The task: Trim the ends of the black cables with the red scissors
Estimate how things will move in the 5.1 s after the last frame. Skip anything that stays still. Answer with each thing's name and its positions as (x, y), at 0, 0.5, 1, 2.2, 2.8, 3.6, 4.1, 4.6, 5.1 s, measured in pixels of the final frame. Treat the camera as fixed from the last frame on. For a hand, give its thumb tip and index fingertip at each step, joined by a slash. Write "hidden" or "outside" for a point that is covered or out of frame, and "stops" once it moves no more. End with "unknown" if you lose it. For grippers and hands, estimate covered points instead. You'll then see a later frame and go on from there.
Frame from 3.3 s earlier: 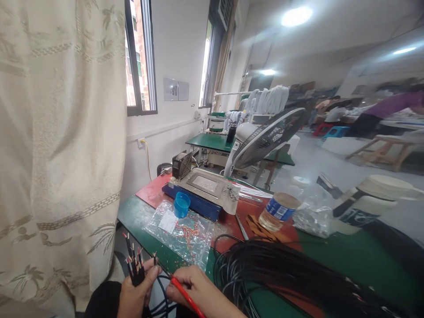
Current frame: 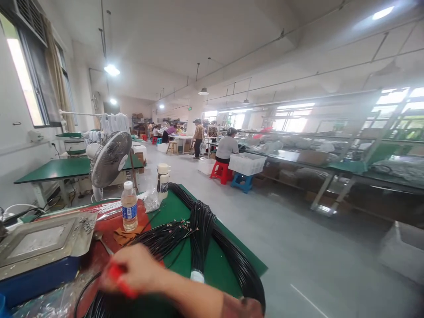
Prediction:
red scissors: (118, 276) outside outside outside outside outside outside outside outside
single black cable: (82, 293) outside outside outside outside outside outside outside outside

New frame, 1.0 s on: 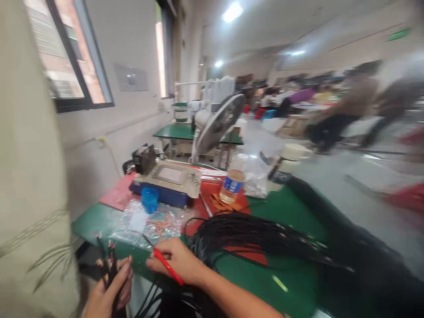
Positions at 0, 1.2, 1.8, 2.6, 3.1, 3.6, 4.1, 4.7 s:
red scissors: (161, 258) (160, 259) (162, 253) (162, 256) (161, 264) (157, 267) (160, 259) (160, 257)
bunch of black cables: hidden (123, 260) (126, 276) (129, 280) (132, 286) (125, 280) stops
single black cable: (150, 293) (148, 292) (151, 288) (153, 292) (154, 302) (148, 294) (149, 291) (149, 288)
right hand: (146, 265)/(163, 267) (160, 259)/(171, 268) (148, 263)/(154, 274) (150, 259)/(155, 282) (147, 275)/(159, 288) (144, 283)/(153, 289) (147, 264)/(153, 282) (148, 260)/(154, 280)

